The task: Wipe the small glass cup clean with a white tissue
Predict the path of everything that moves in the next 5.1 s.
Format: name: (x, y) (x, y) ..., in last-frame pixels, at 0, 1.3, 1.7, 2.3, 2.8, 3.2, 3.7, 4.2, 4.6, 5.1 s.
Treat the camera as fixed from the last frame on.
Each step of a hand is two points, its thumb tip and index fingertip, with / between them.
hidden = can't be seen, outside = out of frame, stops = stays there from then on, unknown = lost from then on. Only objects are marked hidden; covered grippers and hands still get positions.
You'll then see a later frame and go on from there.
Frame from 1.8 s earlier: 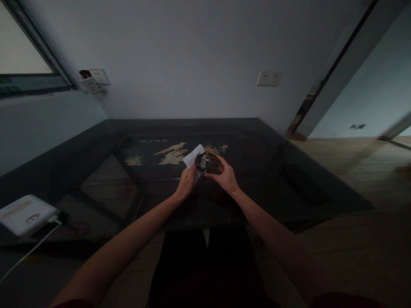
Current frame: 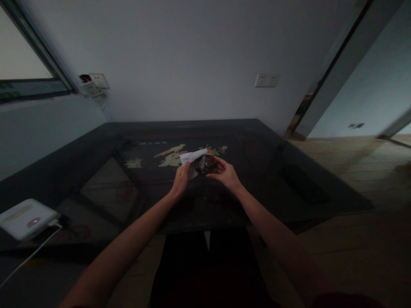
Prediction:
small glass cup: (205, 165) (204, 165) (207, 160) (207, 162) (201, 173) (204, 165) (208, 168) (217, 169) (213, 168) (218, 161)
white tissue: (193, 159) (191, 168) (194, 171) (193, 162) (195, 159) (195, 173) (195, 163) (208, 165) (205, 160) (206, 161)
left hand: (190, 160)/(196, 162) (189, 164)/(193, 162) (191, 165)/(195, 161) (195, 166)/(200, 165) (190, 161)/(195, 162) (195, 164)/(200, 163) (196, 166)/(199, 162) (211, 183)/(215, 164) (209, 174)/(210, 156) (208, 174)/(210, 162)
right hand: (206, 178)/(210, 157) (206, 177)/(210, 155) (207, 171)/(213, 154) (206, 173)/(212, 153) (204, 186)/(202, 162) (207, 177)/(209, 156) (203, 180)/(208, 155) (213, 171)/(206, 163) (213, 175)/(208, 164) (222, 165)/(213, 159)

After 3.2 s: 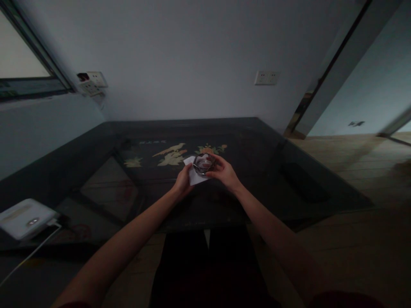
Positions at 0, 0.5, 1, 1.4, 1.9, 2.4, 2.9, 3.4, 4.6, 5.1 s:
small glass cup: (204, 164) (207, 167) (217, 168) (213, 167) (218, 160) (219, 161) (207, 171) (211, 163) (211, 166) (216, 160)
white tissue: (195, 172) (194, 162) (207, 164) (204, 158) (205, 160) (208, 162) (200, 157) (197, 159) (200, 158) (202, 160)
left hand: (194, 163)/(199, 162) (195, 165)/(199, 160) (210, 181)/(214, 163) (208, 173)/(209, 155) (207, 173)/(210, 160) (213, 179)/(217, 165) (202, 166)/(206, 163) (200, 166)/(206, 163) (203, 168)/(207, 158) (204, 171)/(209, 161)
right hand: (206, 176)/(208, 154) (202, 179)/(207, 154) (212, 169)/(206, 161) (212, 174)/(207, 163) (221, 164)/(212, 158) (215, 168)/(209, 161) (208, 178)/(203, 166) (216, 168)/(210, 160) (206, 173)/(206, 161) (216, 163)/(213, 157)

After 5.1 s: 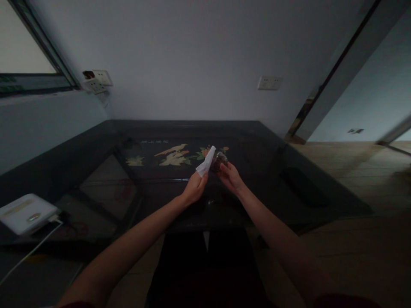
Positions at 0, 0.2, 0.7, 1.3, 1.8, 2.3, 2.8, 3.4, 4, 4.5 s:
small glass cup: (220, 162) (220, 162) (214, 168) (219, 161) (213, 168) (217, 160) (253, 149) (247, 164) stops
white tissue: (206, 162) (208, 163) (203, 161) (207, 164) (202, 160) (201, 168) (206, 173) (208, 177) stops
left hand: (208, 172)/(213, 162) (210, 176)/(213, 163) (207, 171)/(211, 161) (210, 175)/(214, 163) (205, 169)/(211, 164) (197, 165)/(202, 164) (199, 169)/(202, 166) (203, 172)/(204, 168) stops
right hand: (220, 165)/(216, 159) (219, 166)/(215, 160) (211, 174)/(211, 162) (218, 166)/(218, 158) (208, 177)/(210, 163) (216, 169)/(218, 154) (247, 158)/(257, 142) (241, 170)/(247, 156) stops

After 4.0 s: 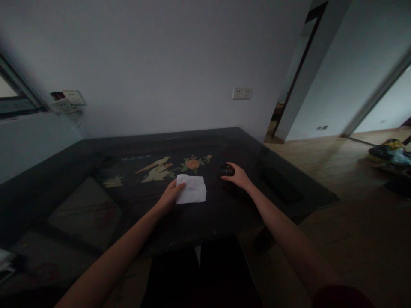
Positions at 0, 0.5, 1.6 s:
white tissue: (191, 189) (192, 189) (228, 197)
left hand: (186, 184)/(186, 178) (186, 182)/(187, 178) (217, 196)/(223, 185)
right hand: (222, 177)/(226, 164) (222, 177)/(225, 164) (231, 181)/(232, 179)

